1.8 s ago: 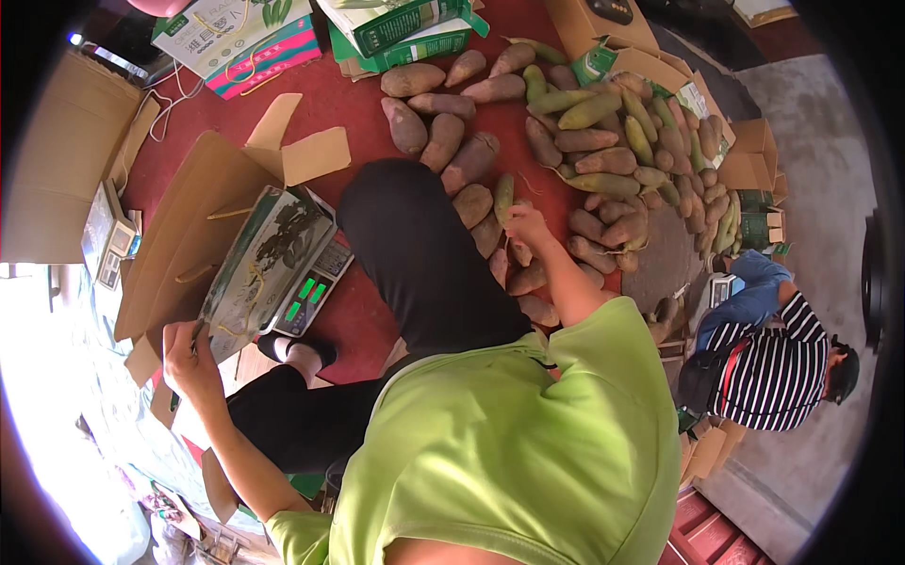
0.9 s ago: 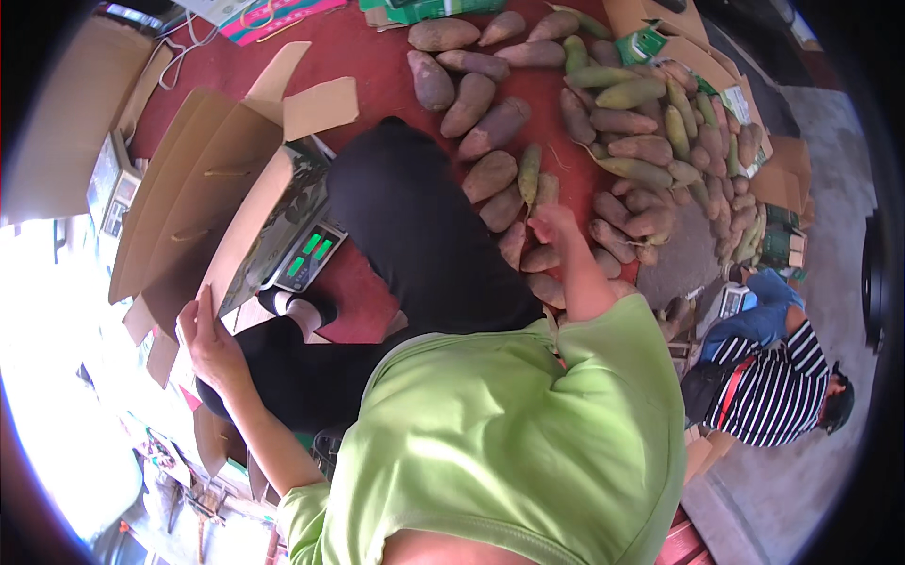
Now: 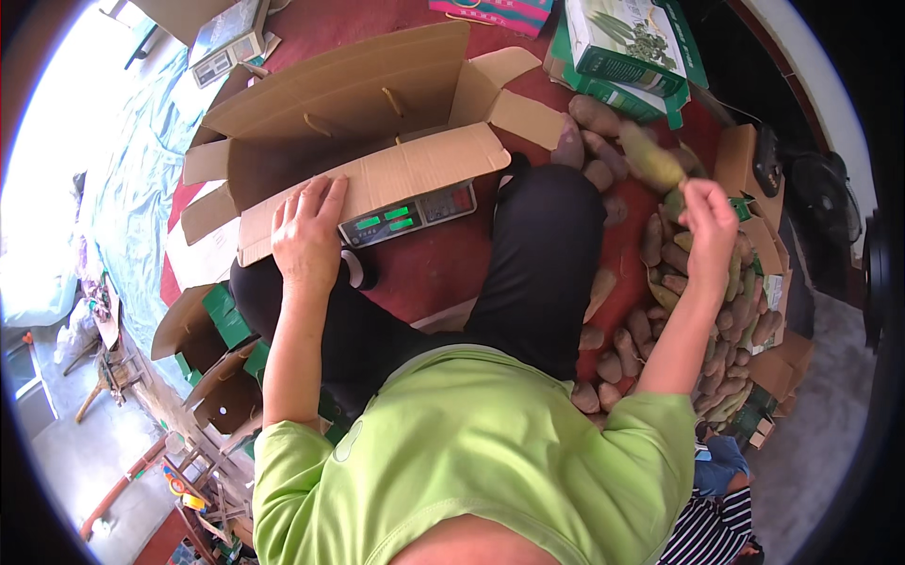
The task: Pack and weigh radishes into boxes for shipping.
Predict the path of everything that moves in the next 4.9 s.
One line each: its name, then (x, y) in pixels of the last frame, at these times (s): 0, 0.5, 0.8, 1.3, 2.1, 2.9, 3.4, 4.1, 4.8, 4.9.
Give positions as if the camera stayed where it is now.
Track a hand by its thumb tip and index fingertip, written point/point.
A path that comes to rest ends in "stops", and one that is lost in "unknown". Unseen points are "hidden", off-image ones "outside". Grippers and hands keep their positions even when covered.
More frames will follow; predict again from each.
cardboard produce box: (353, 148) (357, 138) (361, 135) (371, 123) (397, 122) (372, 122) (373, 134) (355, 137) stops
small green radish: (651, 158) (441, 112) hidden hidden hidden hidden hidden hidden hidden hidden
plump greenish-brown radish: (670, 354) (670, 354) (670, 354) (670, 354) (670, 354) (668, 353) (670, 345) (673, 166) hidden hidden
left hand: (327, 209)/(339, 179) (317, 211)/(336, 175) (319, 211)/(337, 175) (313, 207)/(332, 167) (308, 202)/(328, 164) (303, 204)/(323, 165) (313, 210)/(334, 173) (330, 208)/(340, 174) (324, 207)/(341, 169) (325, 205)/(343, 166)
right hand: (690, 185)/(684, 186) (461, 75)/(459, 73) (422, 103)/(419, 103) (579, 257)/(579, 255) (585, 332)/(584, 331) (643, 358)/(639, 358) (667, 365)/(673, 367) (742, 187)/(743, 179) (412, 87)/(403, 81) (410, 86)/(400, 79)

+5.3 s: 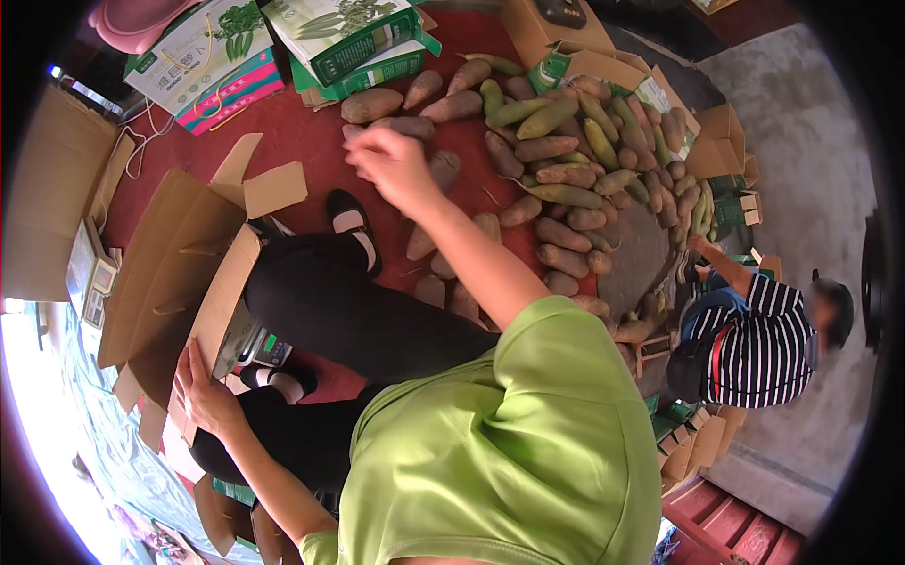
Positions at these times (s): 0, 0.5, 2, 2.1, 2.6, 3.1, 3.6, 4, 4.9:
cardboard produce box: (184, 290) (189, 282) (196, 293) (190, 300) (181, 315) (176, 324) (171, 332) (176, 315) (192, 288)
tapered olive-green radish: (566, 195) (566, 195) (568, 201) (572, 200) (526, 159) (268, 101) (85, 423) hidden hidden
right hand: (355, 157)/(351, 150) (487, 227)/(484, 225) (533, 200)/(531, 201) (539, 195)/(537, 196) (580, 131)/(573, 136) outside (123, 310)/(134, 311) (159, 232)/(160, 232) (525, 301)/(523, 301)

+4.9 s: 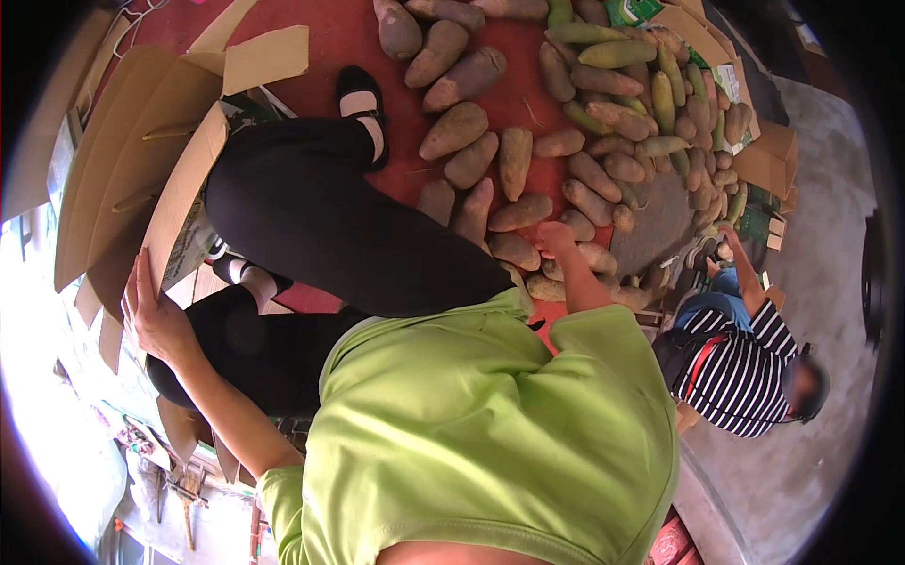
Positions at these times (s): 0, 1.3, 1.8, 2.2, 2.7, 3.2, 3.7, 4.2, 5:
cardboard produce box: (153, 184) (153, 188) (140, 207) (151, 205) (154, 182) (150, 179) (143, 190) (149, 184) (151, 175)
reddish-brown radish: (520, 213) (528, 196) (427, 45) (87, 172) hidden hidden hidden hidden hidden
tan pointed radish: (515, 161) (515, 161) (515, 161) (515, 161) (515, 161) (515, 161) (515, 161) (508, 159) (516, 182)
right hand: (535, 231)/(532, 231) (528, 211)/(534, 183) (493, 62)/(527, 18) (125, 141)/(114, 65) (412, 88)/(413, 75) (537, 184)/(539, 178) (604, 178)/(612, 172) (514, 146)/(529, 131) (532, 157)/(539, 165)

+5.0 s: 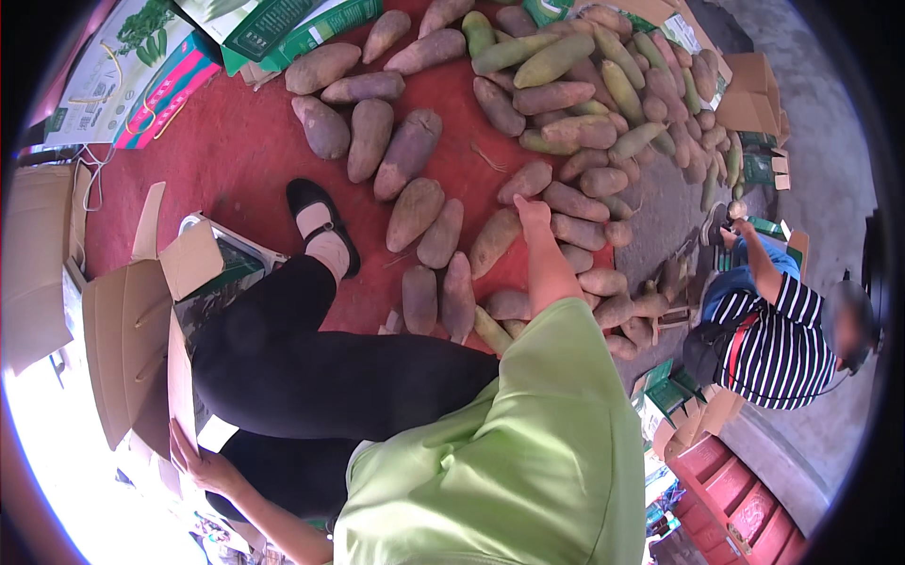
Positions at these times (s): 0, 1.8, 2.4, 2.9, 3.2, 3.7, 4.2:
cardboard produce box: (156, 346) (165, 389) (151, 351) (156, 349) stops
short brown radish: (525, 182) (91, 393) hidden hidden hidden hidden hidden
right hand: (509, 200)/(519, 203) (143, 354)/(96, 306) (286, 216)/(280, 207) (449, 199)/(450, 184) (550, 155)/(557, 137) (543, 166)/(552, 150) (485, 193)/(490, 178)

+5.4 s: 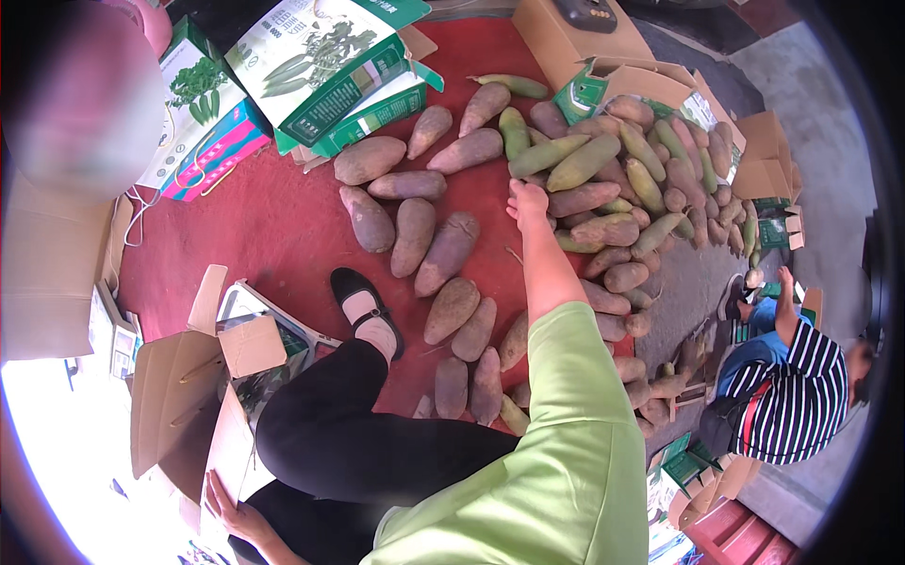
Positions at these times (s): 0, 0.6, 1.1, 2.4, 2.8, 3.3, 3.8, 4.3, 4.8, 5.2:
cardboard produce box: (212, 403) (212, 409) (206, 397) (193, 459) (199, 463) (201, 459) (197, 422) (201, 411) (208, 412) (211, 428)
long green radish: (546, 155) (551, 154) (486, 230) (214, 297) (165, 416) (194, 422) hidden hidden hidden (224, 397)
dark brown tapered radish: hidden hidden (521, 236) (497, 248) stops
long reddish-brown radish: (583, 199) (583, 199) (583, 199) (583, 199) (583, 199) (583, 199) (583, 199) (583, 199) (580, 198) (564, 198)
left hand: (226, 499)/(209, 473) (225, 491)/(211, 473) (225, 494)/(210, 470) (240, 498)/(223, 482) (237, 495)/(222, 480) (235, 495)/(222, 478) (228, 493)/(213, 478) (227, 498)/(208, 480) (228, 502)/(212, 482) (231, 511)/(215, 490)
right hand: (509, 180)/(517, 184) (517, 161)/(529, 171) (476, 253)/(478, 249) (300, 343)/(257, 293) (201, 404)/(156, 396) (197, 406)/(152, 389) (453, 295)/(452, 286) (539, 269)/(538, 263) (549, 202)/(560, 212) (549, 201)/(553, 212)

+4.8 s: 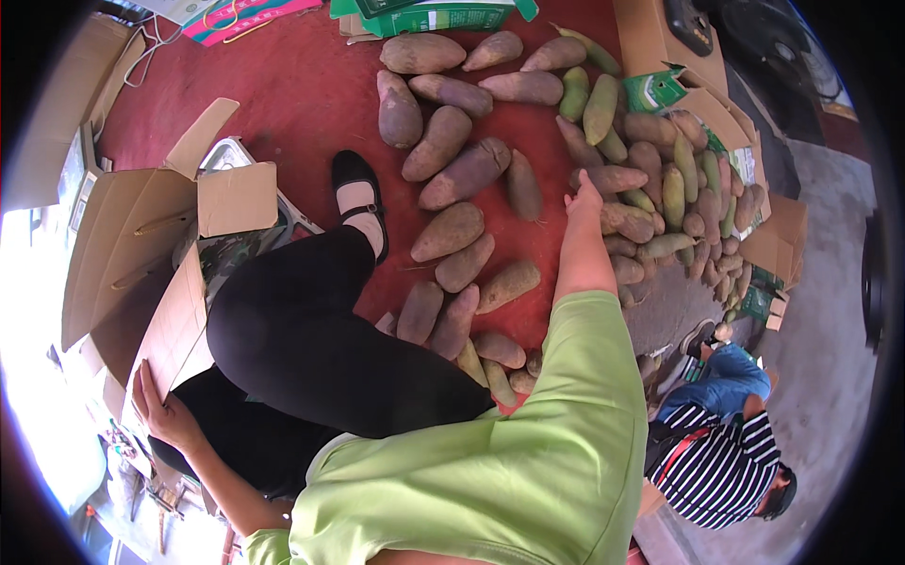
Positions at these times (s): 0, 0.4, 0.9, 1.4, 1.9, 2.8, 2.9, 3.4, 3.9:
cardboard produce box: (156, 275) (154, 295) (143, 301) (129, 330) (128, 336) (137, 335) (137, 337) (142, 330) (143, 284)
long reddish-brown radish: (612, 179) (593, 173) (551, 158) (173, 137) (150, 289) (150, 289) (150, 289) hidden hidden
right hand: (581, 170)/(584, 184) (577, 169)/(575, 182) (545, 173)/(543, 170) (220, 218)/(184, 128) (126, 287)/(104, 242) (480, 284)/(479, 277) (475, 289)/(473, 282) (469, 299)/(469, 300) (479, 313)/(479, 306)

